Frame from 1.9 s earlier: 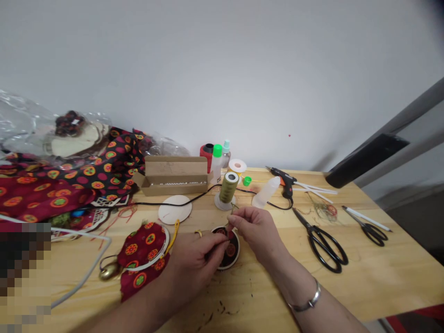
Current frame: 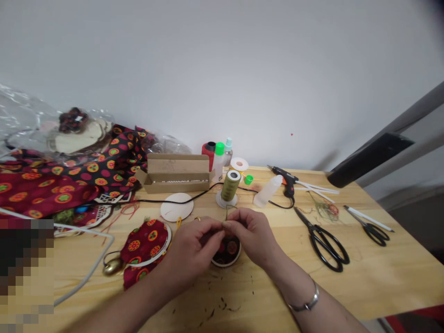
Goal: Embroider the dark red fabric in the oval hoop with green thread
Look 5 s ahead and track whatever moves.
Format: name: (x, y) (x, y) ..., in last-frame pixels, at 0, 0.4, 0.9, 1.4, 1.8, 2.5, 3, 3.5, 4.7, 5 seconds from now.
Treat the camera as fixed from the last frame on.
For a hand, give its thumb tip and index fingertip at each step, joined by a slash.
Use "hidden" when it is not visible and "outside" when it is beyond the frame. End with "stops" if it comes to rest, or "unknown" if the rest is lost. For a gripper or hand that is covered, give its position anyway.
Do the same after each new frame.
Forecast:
left hand: (223, 233)/(230, 235) (222, 229)/(227, 238) (223, 230)/(227, 234) (221, 227)/(218, 243) (222, 227)/(215, 241) (223, 228)/(219, 240) (224, 228)/(225, 236) (223, 227)/(222, 237) (220, 220)/(220, 226) (219, 219)/(218, 226)
right hand: (225, 223)/(227, 228) (227, 223)/(229, 228) (225, 223)/(227, 231) (223, 222)/(228, 229) (222, 221)/(228, 227) (222, 221)/(229, 227) (222, 223)/(228, 226) (222, 222)/(228, 227) (229, 222)/(228, 229) (220, 239)/(219, 243)

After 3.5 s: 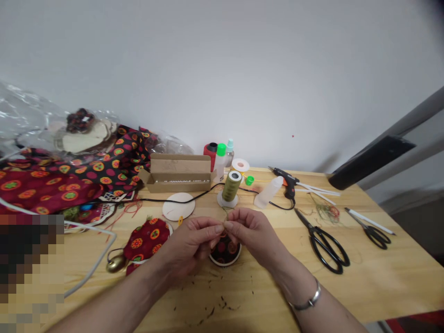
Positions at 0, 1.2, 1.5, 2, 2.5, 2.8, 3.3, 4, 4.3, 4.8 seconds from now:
left hand: (224, 226)/(223, 236) (221, 219)/(221, 226) (220, 218)/(220, 225) (220, 220)/(214, 230) (228, 228)/(222, 243) (227, 229)/(223, 243) (224, 224)/(224, 231) (225, 223)/(218, 239) (224, 223)/(218, 236) (224, 225)/(217, 242)
right hand: (224, 222)/(230, 226) (231, 222)/(229, 229) (222, 238)/(220, 242) (229, 220)/(228, 231) (226, 219)/(231, 226) (226, 219)/(230, 225) (217, 240)/(211, 224) (232, 221)/(225, 228) (238, 215)/(229, 219) (222, 228)/(217, 229)

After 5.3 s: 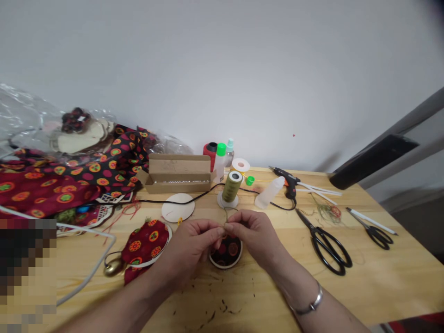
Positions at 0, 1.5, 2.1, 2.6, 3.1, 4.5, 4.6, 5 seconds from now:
left hand: (226, 229)/(220, 246) (229, 239)/(237, 244) (217, 235)/(225, 236) (233, 230)/(239, 218) (224, 230)/(231, 233) (225, 231)/(225, 241) (225, 230)/(225, 238) (225, 229)/(224, 235)
right hand: (225, 226)/(229, 229) (231, 219)/(233, 223) (232, 217)/(235, 220) (229, 223)/(230, 227) (228, 223)/(229, 226) (222, 226)/(227, 227) stops

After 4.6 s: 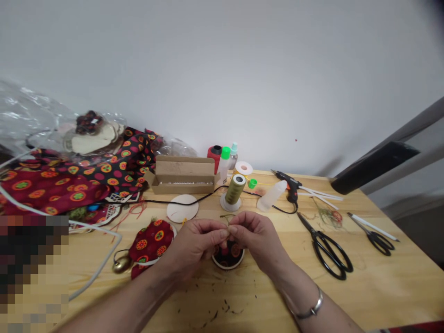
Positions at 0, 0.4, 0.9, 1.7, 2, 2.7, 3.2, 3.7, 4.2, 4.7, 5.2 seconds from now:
left hand: (229, 231)/(228, 239) (228, 230)/(227, 236) (224, 226)/(224, 229) (223, 222)/(222, 227) (223, 222)/(220, 229) (229, 231)/(230, 237) (224, 224)/(222, 231) (226, 226)/(226, 230) (228, 228)/(229, 233) (227, 228)/(226, 235) (226, 226)/(224, 236)
right hand: (227, 227)/(231, 228) (227, 226)/(231, 227) (233, 224)/(227, 227) (221, 249)/(220, 255) (228, 237)/(225, 242) (231, 218)/(231, 226) (226, 235)/(227, 247) (229, 222)/(228, 218) (225, 229)/(221, 227) (227, 228)/(231, 230) (234, 220)/(235, 225)

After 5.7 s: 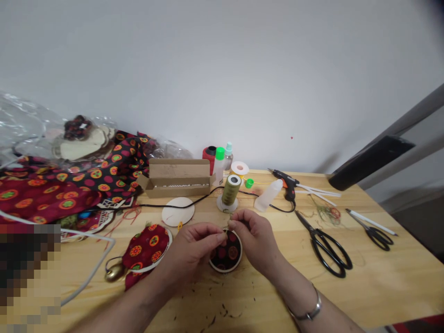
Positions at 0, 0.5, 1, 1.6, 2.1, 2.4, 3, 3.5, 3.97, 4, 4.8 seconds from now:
green thread strand: (228, 225) (228, 227) (229, 227) (229, 224) (226, 224) (226, 224) (224, 223) (222, 224) (220, 225) stops
left hand: (226, 234)/(227, 239) (226, 243)/(237, 243) (225, 241)/(235, 242) (212, 220)/(217, 208) (224, 232)/(230, 223) (222, 233)/(228, 231) (224, 232)/(226, 235) (224, 234)/(226, 237) (222, 234)/(223, 237) (222, 234)/(223, 237) (218, 225)/(218, 229)
right hand: (231, 222)/(232, 226) (228, 220)/(231, 227) (228, 219)/(234, 226) (228, 222)/(233, 228) (225, 227)/(227, 230) (225, 226)/(227, 229) (222, 228)/(227, 229) (222, 229)/(226, 229) (220, 228)/(225, 232) (220, 228)/(225, 231) (225, 229)/(225, 236)

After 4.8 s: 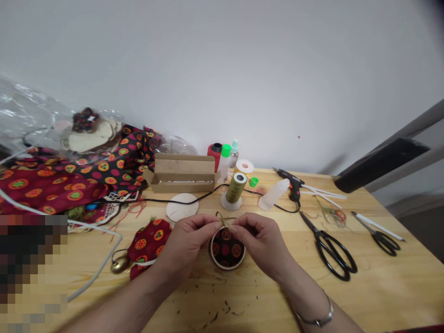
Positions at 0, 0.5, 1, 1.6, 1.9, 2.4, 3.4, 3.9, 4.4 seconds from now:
green thread strand: (223, 221) (224, 219) (224, 220) (226, 222) (229, 222) (228, 222) (232, 222) (235, 224) (234, 226)
left hand: (224, 223)/(224, 226) (223, 221)/(224, 224) (223, 222)/(221, 223) (232, 231)/(235, 241) (233, 234)/(235, 239) (229, 231)/(228, 237) (224, 226)/(225, 229) (228, 246)/(238, 246) (228, 249)/(238, 249)
right hand: (231, 227)/(230, 234) (224, 243)/(219, 246) (222, 258)/(224, 257) (227, 224)/(222, 229) (224, 233)/(222, 230) (226, 232)/(226, 232) (238, 218)/(239, 226) (234, 219)/(238, 226) (232, 220)/(236, 224)

